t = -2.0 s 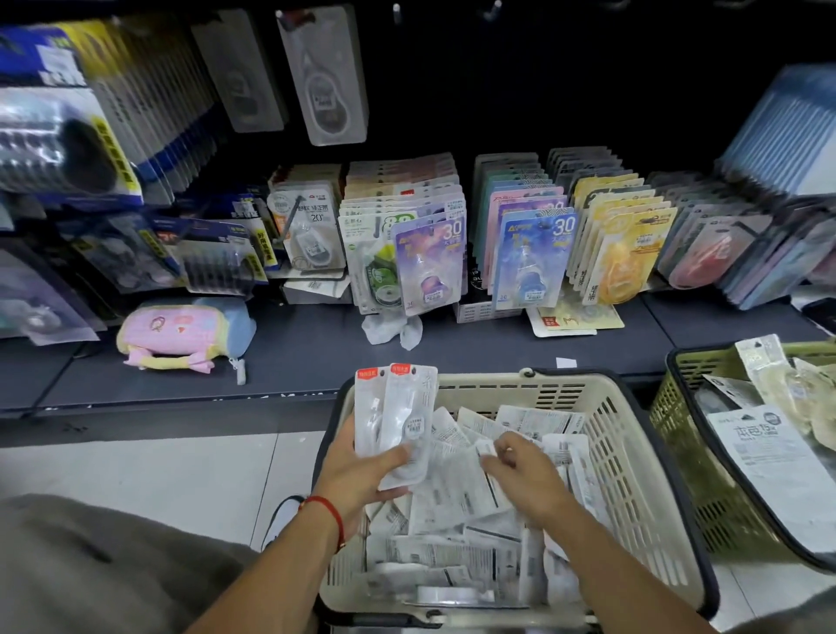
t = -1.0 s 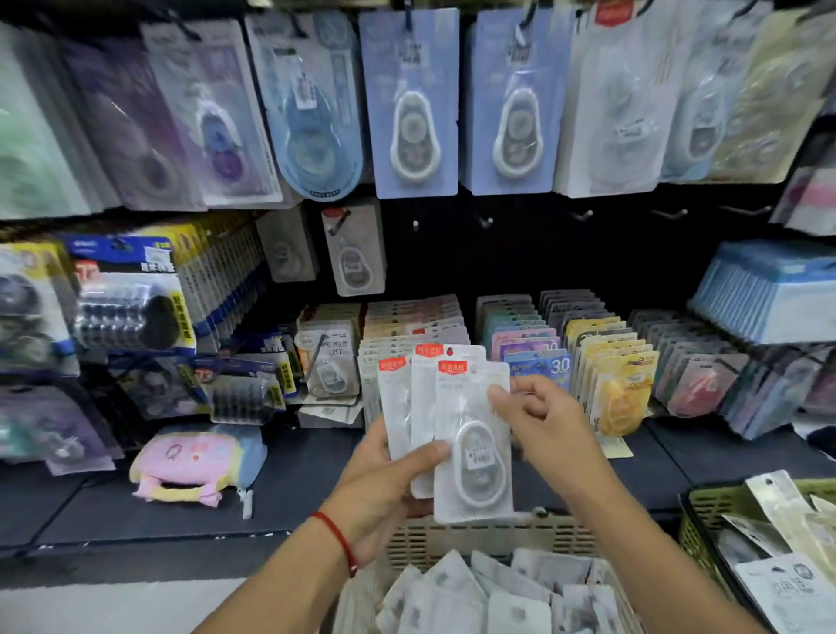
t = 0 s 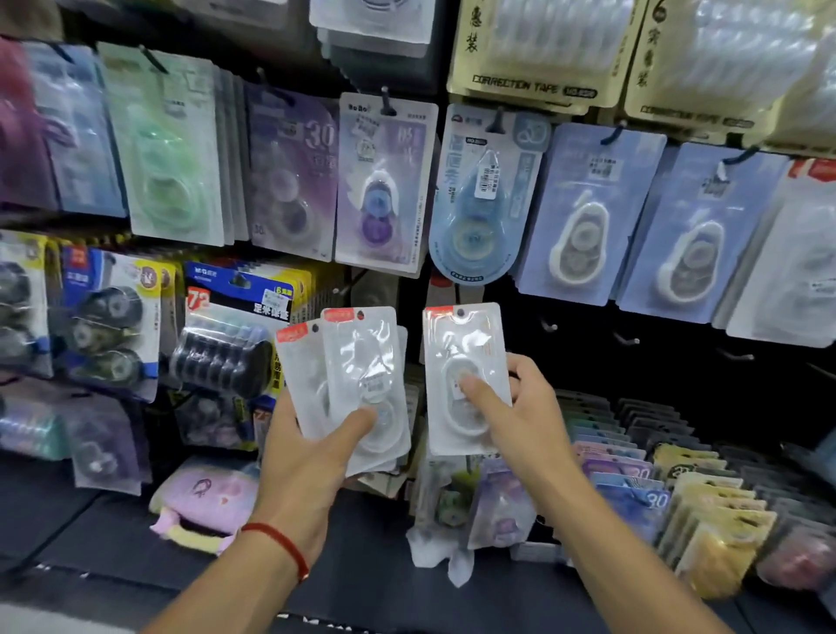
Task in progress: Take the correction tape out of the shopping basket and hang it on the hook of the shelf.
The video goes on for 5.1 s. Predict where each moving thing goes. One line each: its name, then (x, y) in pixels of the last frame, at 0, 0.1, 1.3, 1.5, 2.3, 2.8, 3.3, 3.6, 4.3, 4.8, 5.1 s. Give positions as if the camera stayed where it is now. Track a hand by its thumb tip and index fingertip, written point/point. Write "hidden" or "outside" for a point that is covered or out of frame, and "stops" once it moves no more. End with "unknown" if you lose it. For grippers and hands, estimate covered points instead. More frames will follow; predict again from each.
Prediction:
white correction tape pack: (466, 379) (463, 380) (451, 304) (451, 304) hidden hidden hidden hidden hidden hidden hidden
white correction tape pack: (366, 386) (349, 383) (439, 416) (467, 399) (450, 340) (435, 307) (435, 307) (435, 307) hidden hidden hidden
white correction tape pack: (400, 399) (390, 396) (395, 387) (383, 390) (386, 384) (423, 394) (470, 369) (464, 375) (455, 335) (458, 297) (458, 297)
white correction tape pack: (303, 379) (289, 376) (353, 380) (323, 376) (331, 368) (359, 376) (369, 387) (364, 382) (389, 382) (457, 383) (460, 375)
left hand: (380, 415)/(344, 364) (370, 408)/(333, 361) (420, 415)/(400, 380) (387, 406)/(355, 375) (389, 403)/(350, 373) (428, 410)/(399, 375) (385, 401)/(371, 386) (382, 399)/(364, 380) (396, 409)/(388, 395) (442, 416)/(427, 371) (441, 417)/(418, 367)
right hand: (465, 372)/(482, 358) (462, 373)/(478, 360) (452, 400)/(459, 382) (474, 381)/(486, 369) (463, 349)/(467, 348) (442, 394)/(430, 393) (473, 366)/(479, 363) (467, 371)/(473, 367) (450, 338)/(467, 377) (469, 388)/(471, 385) (472, 367)/(469, 371)

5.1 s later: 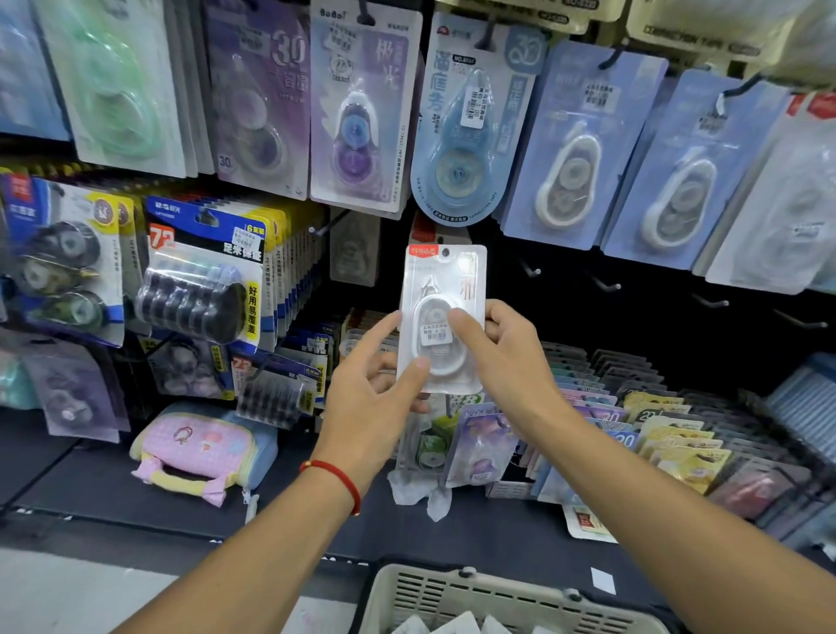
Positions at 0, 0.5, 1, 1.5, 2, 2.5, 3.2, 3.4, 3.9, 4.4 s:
white correction tape pack: (441, 319) (432, 289) (427, 316) stops
left hand: (422, 360)/(399, 310) (420, 356)/(401, 305) (456, 545)/(472, 506) outside outside outside outside outside outside outside
right hand: (454, 310)/(451, 314) (439, 298)/(444, 292) (541, 509)/(539, 511) outside outside outside outside outside outside outside

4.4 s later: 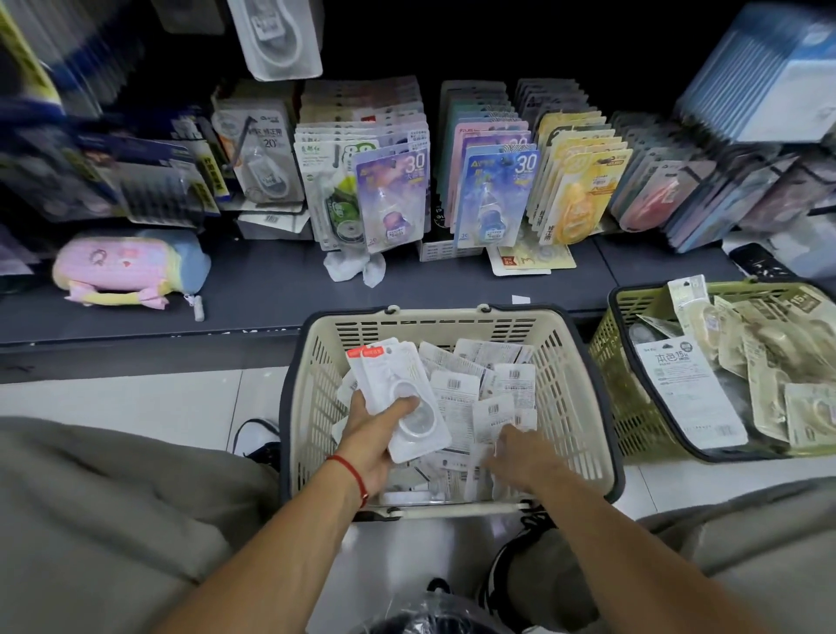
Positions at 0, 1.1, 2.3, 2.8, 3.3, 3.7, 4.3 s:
white correction tape pack: (494, 425) (343, 123) outside outside hidden hidden hidden
white correction tape pack: (405, 399) (252, 108) (94, 21) (148, 24) outside outside outside
white correction tape pack: (363, 382) (223, 105) (39, 19) (79, 17) (125, 48) (122, 49) (193, 47)
white correction tape pack: hidden hidden hidden hidden (58, 48) (59, 53) (120, 45)
left hand: (417, 403)/(393, 384) (314, 140)/(283, 98) (156, 48)/(99, 24) (170, 26)/(163, 26) (119, 40)/(92, 28) (116, 38)/(86, 26) (190, 58)/(151, 40)
right hand: (485, 455)/(506, 443) (356, 141)/(359, 131) (276, 8)/(328, 39) (216, 70)/(217, 47) (268, 25)/(283, 15) (269, 24)/(285, 34) (218, 36)/(229, 59)

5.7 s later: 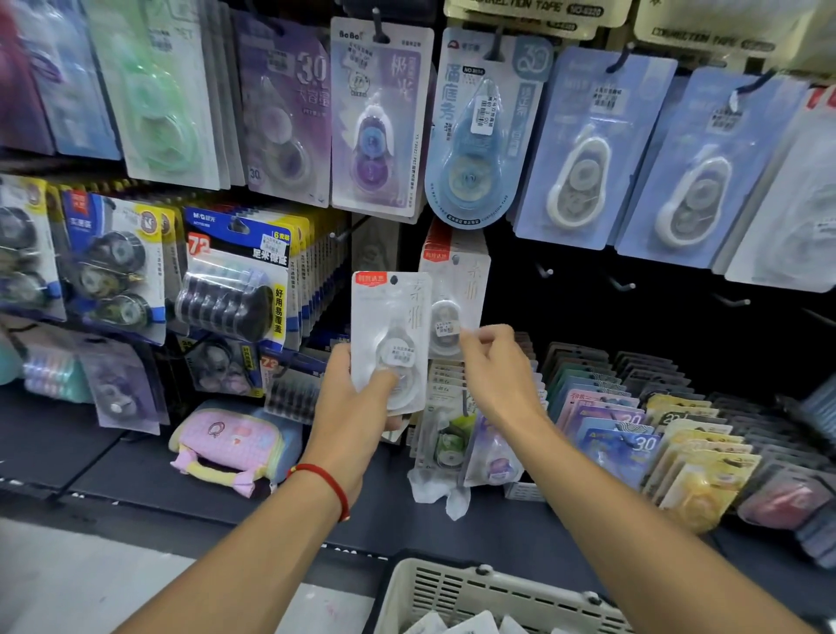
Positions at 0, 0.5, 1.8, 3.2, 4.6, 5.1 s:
white correction tape pack: (389, 341) (456, 317) (426, 317) stops
left hand: (392, 370)/(387, 353) (425, 381)/(421, 326) (411, 623)/(431, 596) outside outside outside
right hand: (461, 324)/(466, 333) (470, 324)/(471, 315) (567, 598)/(552, 574) outside outside outside

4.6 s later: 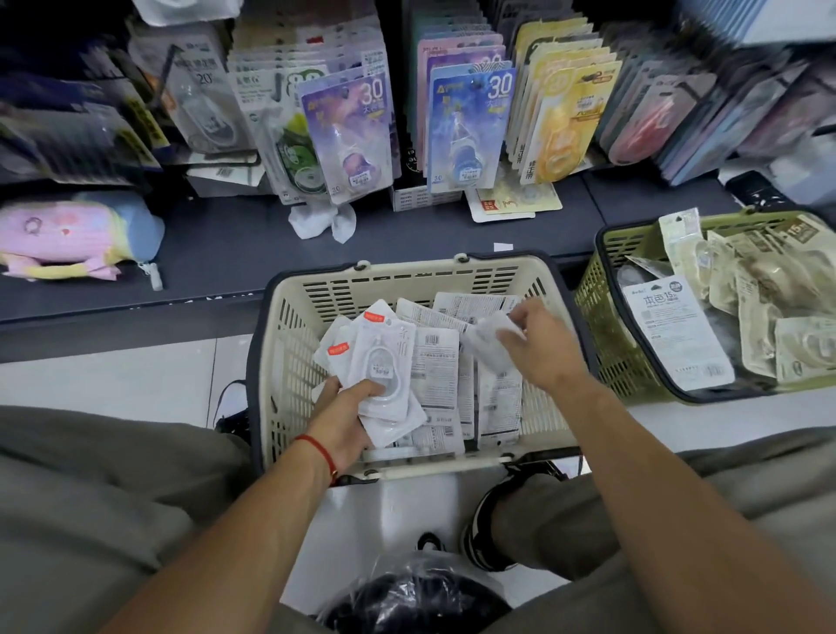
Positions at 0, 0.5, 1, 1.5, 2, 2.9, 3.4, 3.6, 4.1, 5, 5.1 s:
white correction tape pack: hidden hidden (427, 372) (387, 295) outside outside outside outside outside stops
white correction tape pack: (492, 342) (381, 356) (354, 378) (368, 310) outside outside outside outside outside outside outside
white correction tape pack: (383, 363) (342, 351) (307, 366) (336, 304) (244, 186) outside outside outside outside outside outside
white correction tape pack: (344, 359) (325, 356) (294, 372) (329, 304) outside outside outside outside outside outside outside
left hand: (386, 390)/(378, 372) (394, 364)/(386, 355) (357, 395)/(348, 365) (402, 321)/(405, 298) outside outside outside outside outside outside outside
right hand: (504, 326)/(512, 316) (411, 382)/(391, 375) (425, 365)/(437, 329) (415, 306)/(415, 303) outside outside outside outside outside outside outside

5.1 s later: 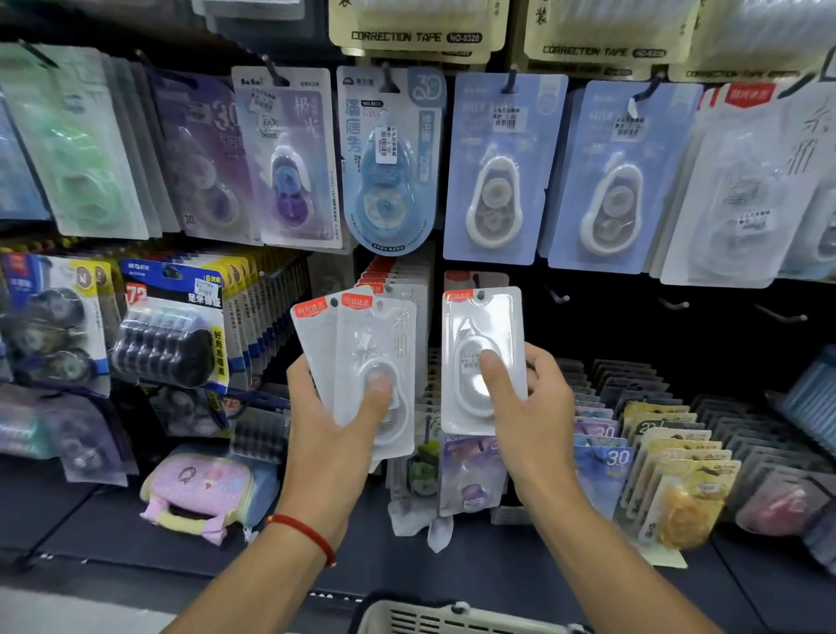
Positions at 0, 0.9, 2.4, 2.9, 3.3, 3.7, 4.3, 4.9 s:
white correction tape pack: (483, 359) (470, 296) hidden hidden hidden hidden hidden hidden
white correction tape pack: (375, 374) (422, 388) (476, 305) (461, 283) (461, 283) (461, 283) hidden hidden
white correction tape pack: (315, 342) (361, 356) (376, 370) (436, 386) (465, 371) (470, 365) (471, 302) (476, 333)
left hand: (385, 370)/(342, 344) (432, 384)/(380, 350) (389, 395)/(370, 353) (438, 412)/(434, 366) (453, 416)/(437, 362) (429, 415)/(421, 360) (402, 433)/(408, 366) outside
right hand: (489, 350)/(500, 345) (480, 361)/(456, 375) (483, 328)/(500, 333) (466, 416)/(459, 415) (488, 397)/(484, 395) (501, 380)/(496, 382) (481, 325)/(490, 338) outside

